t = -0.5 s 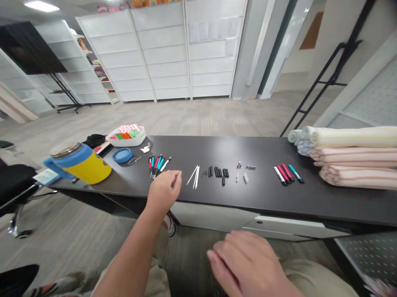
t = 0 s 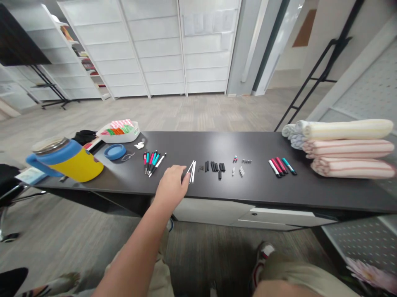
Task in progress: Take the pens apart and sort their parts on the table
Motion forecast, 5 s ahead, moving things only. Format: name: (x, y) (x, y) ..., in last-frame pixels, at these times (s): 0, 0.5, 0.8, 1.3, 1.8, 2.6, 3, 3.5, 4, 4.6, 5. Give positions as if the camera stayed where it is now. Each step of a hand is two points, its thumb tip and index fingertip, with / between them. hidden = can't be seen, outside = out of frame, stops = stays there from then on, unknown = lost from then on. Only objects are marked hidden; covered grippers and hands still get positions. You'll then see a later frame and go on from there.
bunch of white pen refills: (192, 172) (195, 166) (190, 165) (188, 166) (189, 161) (187, 167) (188, 168) (190, 166) (194, 167) (196, 167) (196, 164)
left hand: (187, 174)/(187, 169) (193, 170)/(191, 170) (187, 170)/(186, 173) (178, 175)/(188, 171) (180, 178)/(189, 174) (179, 180)/(190, 177) (181, 182)/(191, 178) (186, 178)/(190, 175) (184, 175)/(188, 173) (182, 176)/(187, 174) (191, 178)/(192, 177)

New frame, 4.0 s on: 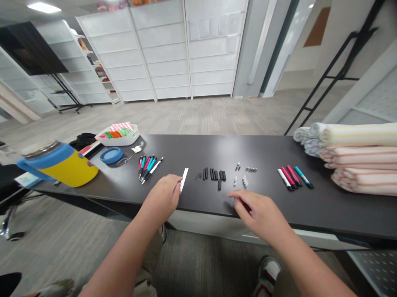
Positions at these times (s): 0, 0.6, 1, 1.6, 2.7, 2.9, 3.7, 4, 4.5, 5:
white pen with black grip: (153, 170) (153, 170) (153, 170) (156, 164) (195, 177) (215, 191) (213, 194) (213, 196) (210, 193) (210, 192)
left hand: (179, 184)/(184, 182) (177, 185)/(182, 183) (186, 188)/(188, 186) (158, 169)/(154, 168) (184, 181)/(192, 175) (203, 195)/(212, 189) (204, 195)/(209, 191) (210, 201)/(207, 197) (203, 193)/(202, 196) (204, 193)/(202, 195)
right hand: (237, 201)/(228, 198) (236, 202)/(226, 198) (236, 203)/(227, 199) (236, 202)/(226, 198) (234, 199)/(228, 195) (230, 200)/(226, 194) (237, 194)/(241, 207) (241, 193)/(245, 207) (236, 195)/(233, 193) (234, 197)/(231, 194)

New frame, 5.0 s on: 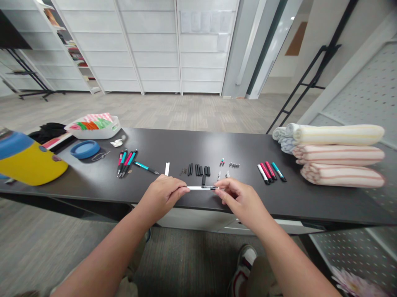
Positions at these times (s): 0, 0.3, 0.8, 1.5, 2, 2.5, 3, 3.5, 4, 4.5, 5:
small silver pen end cap: (216, 188) (216, 189) (216, 188) (217, 186) (238, 162) (224, 158) (223, 158) (221, 157) (221, 157) (222, 153) (220, 154)
right hand: (217, 192)/(214, 189) (216, 192)/(214, 193) (217, 191)/(215, 190) (218, 189)/(217, 189) (239, 164)/(238, 163) (231, 159)/(227, 160) (230, 161)/(225, 160) (225, 162)/(223, 161) (225, 160)/(223, 160) (227, 154)/(224, 154) (227, 158)/(220, 158)

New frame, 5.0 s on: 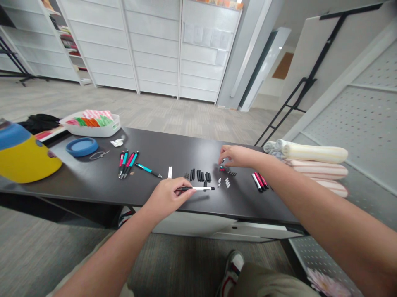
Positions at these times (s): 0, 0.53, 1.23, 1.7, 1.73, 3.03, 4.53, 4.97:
white pen with black grip: (195, 189) (196, 189) (195, 188) (196, 188) (196, 189) (207, 195) (216, 197) (217, 200)
left hand: (194, 190)/(191, 192) (194, 191)/(192, 192) (194, 190)/(191, 192) (194, 190)/(192, 192) (194, 190)/(192, 192) (200, 199)/(199, 193) (209, 199)/(207, 200) (208, 201)/(202, 203)
right hand: (227, 165)/(221, 166) (224, 168)/(219, 168) (229, 160)/(229, 160) (225, 162)/(225, 161) (225, 162)/(225, 161) (220, 198)/(218, 205) (214, 198)/(221, 208) (215, 199)/(221, 210)

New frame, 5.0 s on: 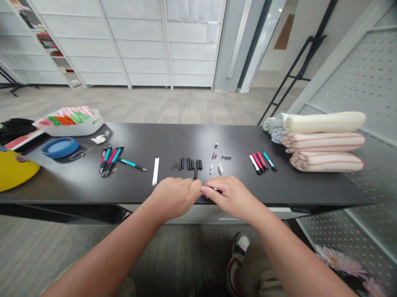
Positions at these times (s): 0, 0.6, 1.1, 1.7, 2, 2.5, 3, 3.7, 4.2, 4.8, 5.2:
white pen with black grip: (206, 189) (203, 190) (204, 188) (207, 188) (208, 187) (211, 191) (210, 194) (211, 193) (206, 196) (202, 197) (202, 196)
left hand: (197, 191)/(191, 193) (198, 192)/(189, 193) (201, 191)/(187, 191) (194, 192)/(196, 192) (194, 192)/(196, 190) (203, 199)/(211, 176) (207, 204)/(210, 181) (208, 201)/(201, 186) (204, 206)/(192, 199) (190, 203)/(188, 206) (194, 204)/(193, 192)
right hand: (201, 189)/(211, 200) (202, 190)/(211, 199) (203, 189)/(215, 199) (204, 192)/(214, 198) (203, 192)/(215, 198) (204, 193)/(208, 198) (204, 194)/(209, 202) (204, 196)/(207, 201) (200, 201)/(201, 203) (200, 200)/(203, 204) (202, 201)/(205, 203)

